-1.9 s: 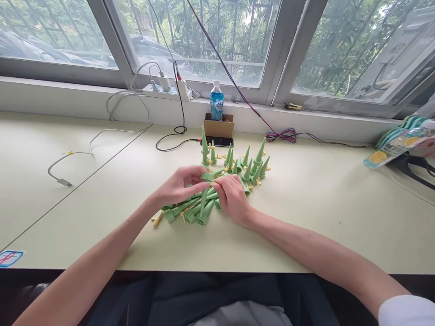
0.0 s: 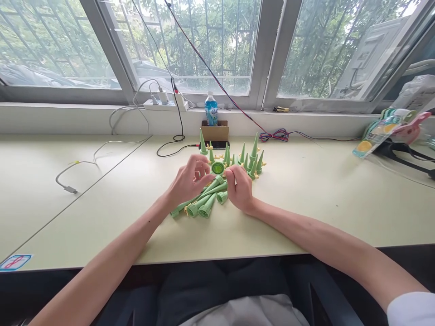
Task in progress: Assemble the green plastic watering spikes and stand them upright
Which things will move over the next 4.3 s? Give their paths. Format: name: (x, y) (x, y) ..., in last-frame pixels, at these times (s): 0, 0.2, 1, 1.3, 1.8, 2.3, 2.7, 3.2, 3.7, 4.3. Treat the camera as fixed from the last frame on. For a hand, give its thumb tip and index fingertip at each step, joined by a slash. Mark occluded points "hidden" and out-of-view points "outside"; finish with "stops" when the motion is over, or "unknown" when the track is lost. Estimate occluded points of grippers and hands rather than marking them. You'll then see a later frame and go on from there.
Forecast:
green plastic watering spike: (217, 168) (214, 175) (214, 169) (214, 171) (213, 179) (214, 178) (215, 177) (216, 172) stops
left hand: (214, 174)/(209, 169) (204, 165)/(201, 185) (214, 178)/(217, 173) (207, 169)/(204, 183) (214, 175)/(203, 185) (215, 181)/(209, 179) (215, 181)/(215, 169) (215, 180)/(218, 167) (212, 174)/(207, 180) (218, 172)/(203, 186)

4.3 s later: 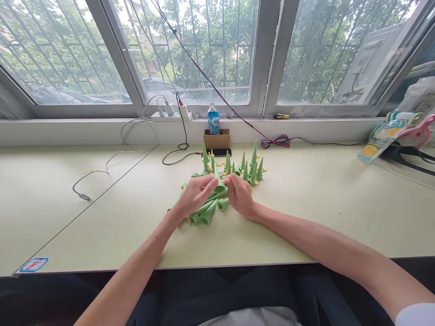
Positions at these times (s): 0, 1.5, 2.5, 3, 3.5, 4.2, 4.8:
left hand: (219, 180)/(206, 193) (219, 184)/(219, 195) (226, 193)/(218, 190) (223, 185)/(218, 184) (213, 173)/(214, 188) (215, 178)/(215, 191) (216, 186)/(227, 179)

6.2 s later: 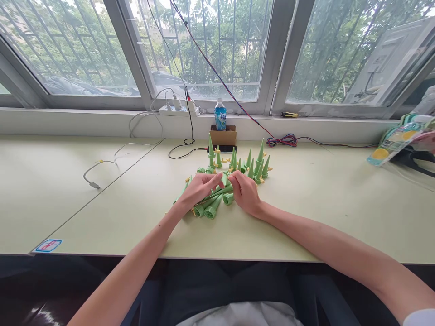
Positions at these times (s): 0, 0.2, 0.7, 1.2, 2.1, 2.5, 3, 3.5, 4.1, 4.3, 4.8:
left hand: (223, 174)/(223, 191) (226, 178)/(218, 191) (227, 183)/(228, 170) (227, 183)/(230, 168) (226, 180)/(220, 177) (218, 168)/(216, 190) (223, 175)/(218, 194) (227, 183)/(230, 184) (226, 182)/(231, 174) (226, 180)/(226, 170) (228, 177)/(227, 177)

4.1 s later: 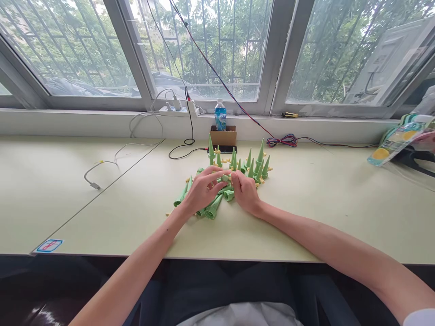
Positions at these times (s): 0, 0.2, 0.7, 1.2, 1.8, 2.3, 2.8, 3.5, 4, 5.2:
green plastic watering spike: (225, 176) (225, 178) (225, 185) (226, 183) (227, 183) (223, 189) (216, 193) (211, 194) (210, 194) (211, 188)
left hand: (226, 182)/(232, 175) (226, 181)/(226, 170) (228, 177)/(227, 177) (229, 183)/(229, 173) (230, 184)/(224, 176) (228, 180)/(224, 182) (228, 178)/(227, 182) (229, 182)/(223, 190) (228, 185)/(224, 191) (225, 176)/(222, 183)
right hand: (233, 175)/(235, 185) (234, 174)/(236, 185) (232, 175)/(235, 185) (233, 175)/(235, 186) (233, 175)/(237, 187) (229, 179)/(235, 190) (224, 183)/(234, 192) (223, 185)/(233, 196) (221, 187)/(229, 198) (224, 184)/(232, 194)

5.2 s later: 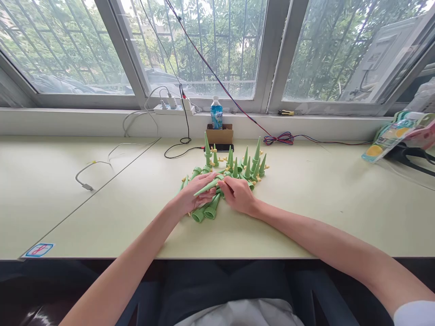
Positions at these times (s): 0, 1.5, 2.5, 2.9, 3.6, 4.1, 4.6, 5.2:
green plastic watering spike: (207, 187) (209, 166) (203, 167) (204, 168) (201, 167) (203, 169) stops
small yellow valve piece: hidden hidden hidden hidden (206, 194) (215, 183) (220, 175) (220, 177)
left hand: (221, 175)/(219, 183) (217, 170)/(210, 182) (207, 171)/(196, 179) (208, 173)/(196, 181) (206, 171)/(192, 180) (210, 174)/(197, 183) stops
right hand: (220, 183)/(228, 193) (226, 177)/(230, 188) (200, 222)/(196, 214) (200, 222)/(199, 214) (207, 200)/(210, 205) (218, 186)/(218, 183) (226, 176)/(222, 175) (223, 177)/(221, 178)

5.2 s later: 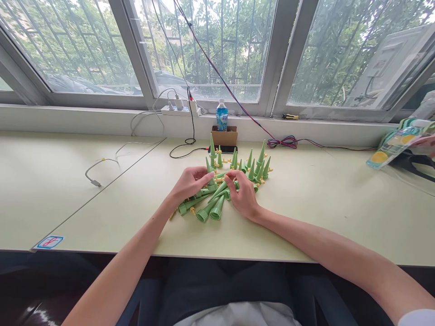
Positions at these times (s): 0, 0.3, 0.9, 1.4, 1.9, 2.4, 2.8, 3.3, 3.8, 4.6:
right hand: (228, 178)/(225, 178) (226, 179)/(225, 181) (223, 182)/(220, 182) (221, 184)/(219, 183) (220, 183)/(221, 189) (219, 185)/(219, 188) (219, 184)/(219, 187) (218, 185)/(218, 187) (218, 185)/(218, 187) (218, 185)/(220, 191)

